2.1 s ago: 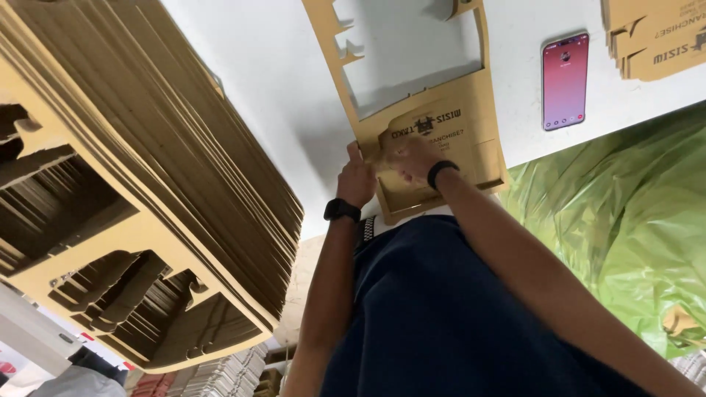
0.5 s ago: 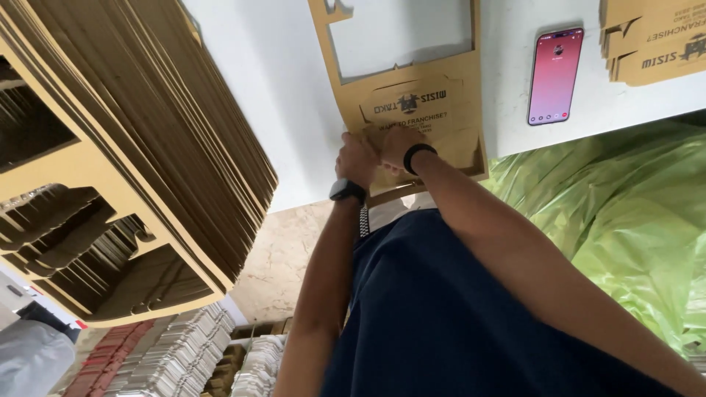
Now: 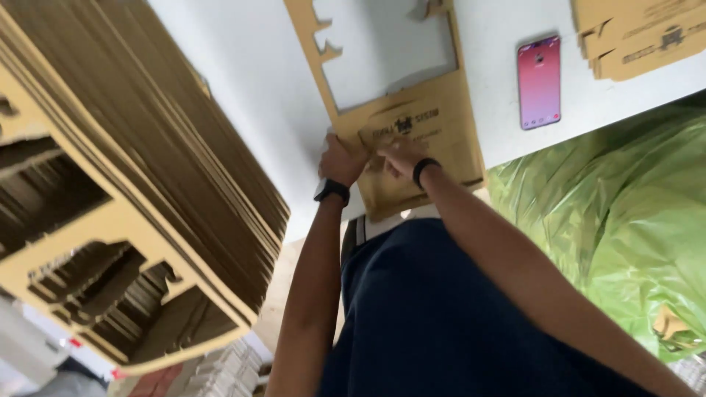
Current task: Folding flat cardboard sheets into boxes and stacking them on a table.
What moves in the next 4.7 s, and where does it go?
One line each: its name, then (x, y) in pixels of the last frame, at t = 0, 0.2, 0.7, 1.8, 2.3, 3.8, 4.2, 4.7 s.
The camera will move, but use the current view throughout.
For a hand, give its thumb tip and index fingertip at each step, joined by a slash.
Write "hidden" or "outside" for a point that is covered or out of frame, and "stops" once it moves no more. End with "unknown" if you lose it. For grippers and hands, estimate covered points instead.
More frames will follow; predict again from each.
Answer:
left hand: (370, 145)/(340, 141) (367, 152)/(345, 145) (378, 159)/(349, 128) (440, 120)/(368, 106) (450, 116)/(367, 99) (447, 111)/(367, 90) (453, 132)/(384, 101) (460, 128)/(382, 102)
right hand: (377, 152)/(388, 173) (366, 143)/(377, 162) (375, 148)/(383, 164) (450, 108)/(455, 98) (448, 108)/(451, 110) (458, 136)/(465, 130) (456, 138)/(457, 132) (444, 152)/(455, 147)

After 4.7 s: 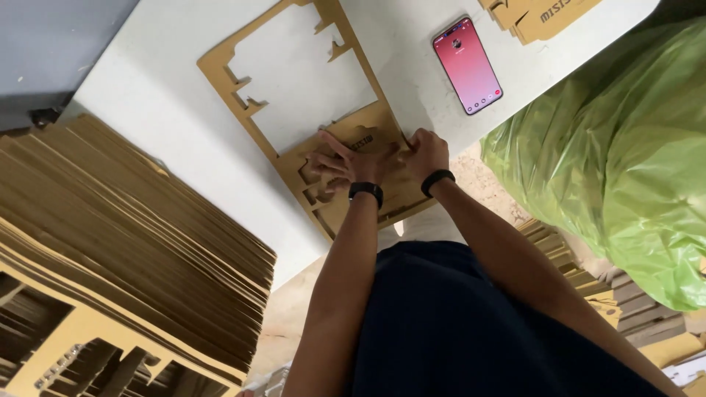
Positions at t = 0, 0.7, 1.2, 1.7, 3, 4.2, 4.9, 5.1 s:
bunch of printed brown box blanks: (360, 172) (354, 170) (343, 173) (357, 171) (354, 174) stops
left hand: (397, 135)/(316, 133) (370, 151)/(311, 126) (378, 132)/(319, 129) (404, 175)/(353, 134) (385, 155)/(328, 130) (378, 139)/(324, 135) stops
right hand: (404, 156)/(413, 149) (400, 156)/(411, 153) (395, 164)/(404, 160) (424, 201)/(426, 193) (403, 146)/(402, 160) (387, 123)/(391, 138) (392, 129)/(389, 144) (393, 127)/(395, 140)

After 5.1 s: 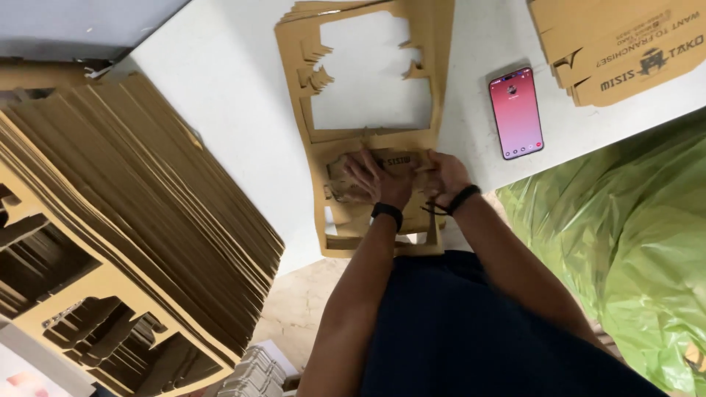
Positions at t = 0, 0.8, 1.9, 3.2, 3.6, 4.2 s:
brown die-cut cardboard frames: (370, 137) (369, 139) (372, 150) outside outside outside
left hand: (415, 162)/(359, 146) (336, 165)/(324, 129) (310, 211)/(307, 174) outside outside outside
right hand: (428, 152)/(426, 164) (430, 159)/(417, 171) (472, 139)/(447, 147) (366, 282)/(373, 272) unknown

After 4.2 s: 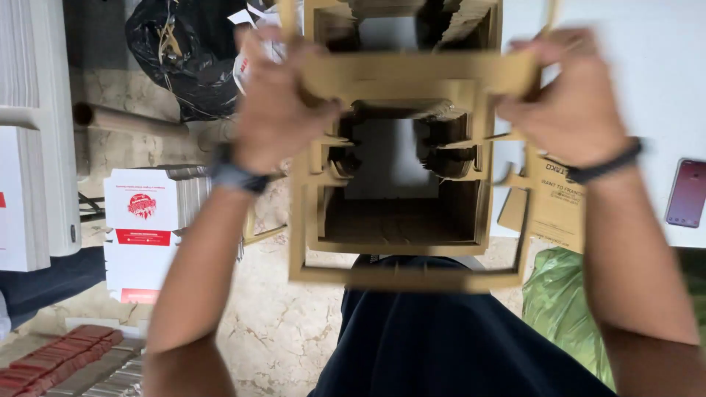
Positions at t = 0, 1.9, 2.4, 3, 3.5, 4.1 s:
bunch of printed brown box blanks: (548, 201) outside outside outside stops
smartphone with pink screen: (687, 193) (687, 193) (687, 193) (687, 193) (702, 197) (405, 2)
left hand: (336, 111)/(326, 53) (675, 198)/(659, 160) (625, 246)/(614, 224) (562, 323)/(533, 315) (482, 305)/(489, 298) (372, 221)/(385, 221)
right hand: (495, 107)/(515, 44) outside outside (683, 231)/outside (663, 224)/outside (370, 46)/(372, 30)

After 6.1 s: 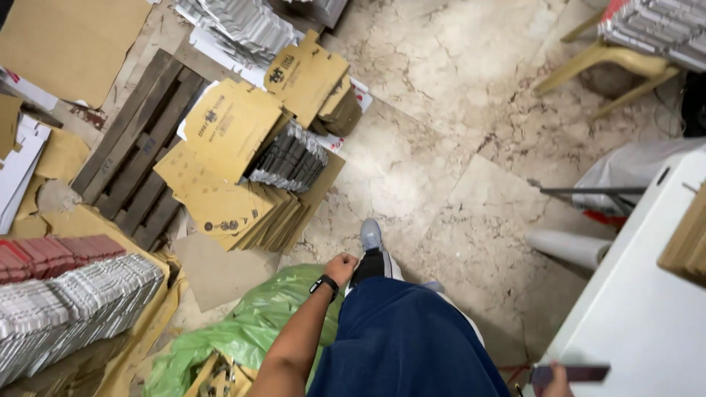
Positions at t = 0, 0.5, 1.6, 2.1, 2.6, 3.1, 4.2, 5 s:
smartphone with pink screen: (571, 374) (453, 152) (161, 268) (26, 390) (5, 394) outside outside outside
left hand: (356, 258)/(356, 262) (423, 157)/(428, 121) (223, 290)/(201, 233) outside/(84, 332) outside/(51, 348) outside outside outside
right hand: (548, 362)/(552, 358) (445, 185)/(462, 148) (310, 124)/(306, 126) (329, 176)/(336, 174) (299, 185)/(308, 182) (231, 230)/(245, 225) (137, 239)/(149, 242) (39, 155)/(46, 160)

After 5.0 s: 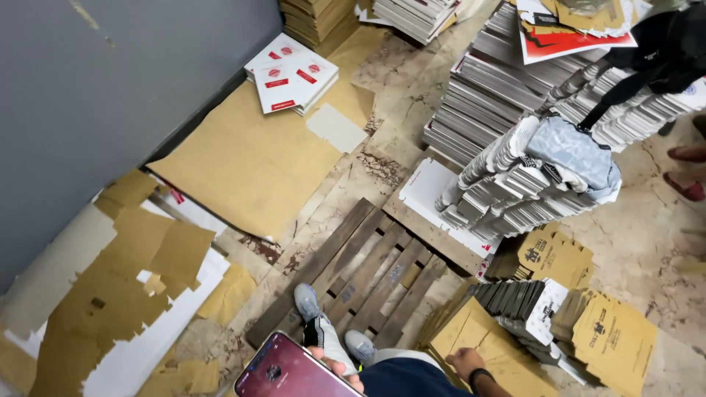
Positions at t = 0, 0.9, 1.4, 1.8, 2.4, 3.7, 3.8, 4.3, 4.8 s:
smartphone with pink screen: (296, 380) (326, 104) (359, 3) outside outside outside outside outside outside
left hand: (281, 366)/(318, 349) (295, 102)/(343, 84) outside outside outside outside outside outside outside

